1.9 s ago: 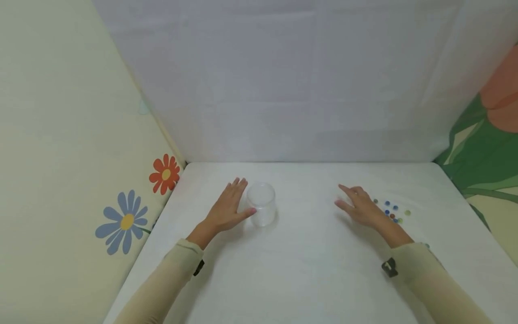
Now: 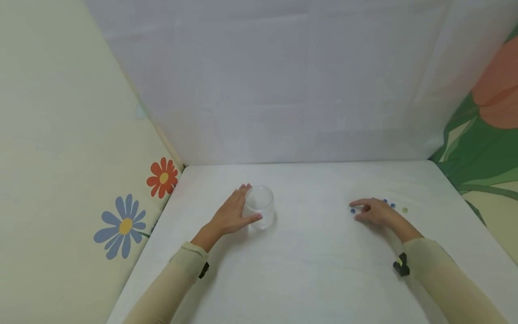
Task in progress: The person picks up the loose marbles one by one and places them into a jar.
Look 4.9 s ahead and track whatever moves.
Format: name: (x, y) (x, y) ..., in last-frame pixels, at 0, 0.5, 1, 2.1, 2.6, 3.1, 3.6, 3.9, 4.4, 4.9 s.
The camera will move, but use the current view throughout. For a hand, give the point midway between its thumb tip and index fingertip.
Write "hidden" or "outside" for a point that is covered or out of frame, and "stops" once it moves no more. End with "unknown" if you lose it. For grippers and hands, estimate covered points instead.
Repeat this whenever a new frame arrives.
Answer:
blue glass marble: (353, 211) (353, 212) (347, 210) (327, 199) (317, 193) (305, 189) (293, 187) (286, 188) (273, 188) (265, 190)
right hand: (345, 212) (346, 213) (338, 210) (318, 198) (308, 193) (296, 191) (285, 188) (276, 189) (264, 190) (256, 193)

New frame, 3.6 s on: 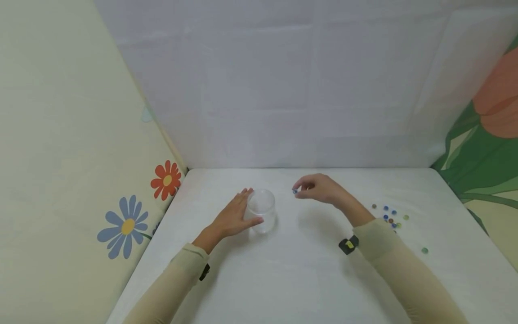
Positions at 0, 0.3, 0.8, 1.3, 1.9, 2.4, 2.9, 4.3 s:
blue glass marble: (295, 191) (287, 192) (274, 192) (267, 193) (262, 197) (266, 212) (271, 227) (271, 227)
right hand: (286, 192) (277, 193) (266, 194) (258, 196) (253, 197) (252, 198) (253, 197) (320, 201)

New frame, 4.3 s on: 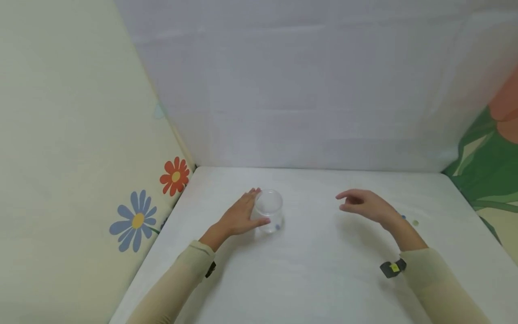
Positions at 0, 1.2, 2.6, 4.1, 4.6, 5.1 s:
pale green glass marble: (435, 256) (435, 256) (435, 256) (434, 255) (430, 249) (417, 241)
right hand: (329, 202) (386, 226) (422, 253) (422, 257) (420, 249) (404, 240)

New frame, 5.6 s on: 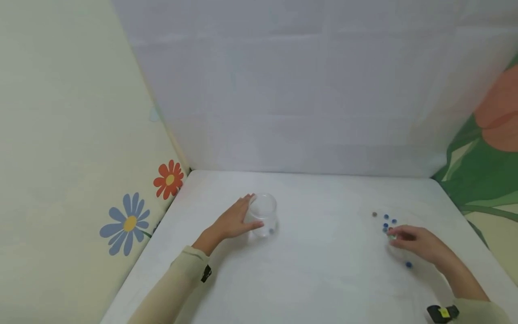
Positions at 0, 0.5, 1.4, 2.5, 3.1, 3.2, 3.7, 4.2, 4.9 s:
pale green glass marble: (392, 238) (381, 232) (360, 225) (338, 216) (322, 209) (319, 208) (305, 204) (292, 201) (274, 198)
right hand: (380, 237) (369, 233) (349, 226) (327, 215) (311, 209) (308, 208) (294, 205) (281, 201) (264, 199)

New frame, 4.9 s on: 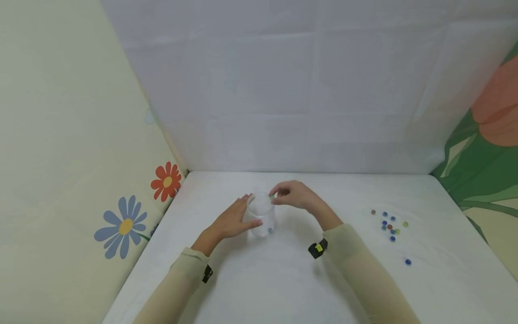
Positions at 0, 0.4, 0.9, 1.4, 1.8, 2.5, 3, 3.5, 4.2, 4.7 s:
right hand: (262, 199) (256, 200) (253, 200) (256, 198) (262, 197) (285, 197) (302, 201) (319, 206) (345, 219) (364, 230)

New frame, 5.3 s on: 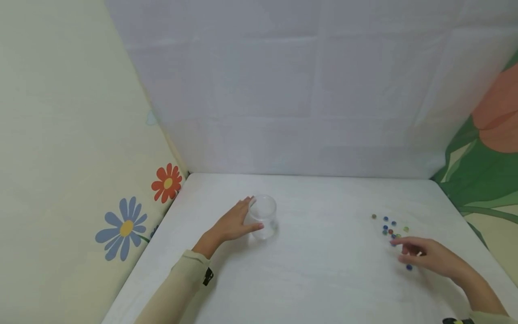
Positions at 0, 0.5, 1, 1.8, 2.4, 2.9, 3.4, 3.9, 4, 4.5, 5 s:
blue glass marble: (409, 267) (409, 267) (409, 267) (409, 267) (407, 263) (399, 257) (386, 246) (372, 236) (370, 235) (355, 229) (339, 219)
right hand: (386, 250) (395, 258) (399, 263) (397, 265) (397, 263) (390, 258) (377, 248) (363, 239) (360, 237) (345, 230) (330, 220)

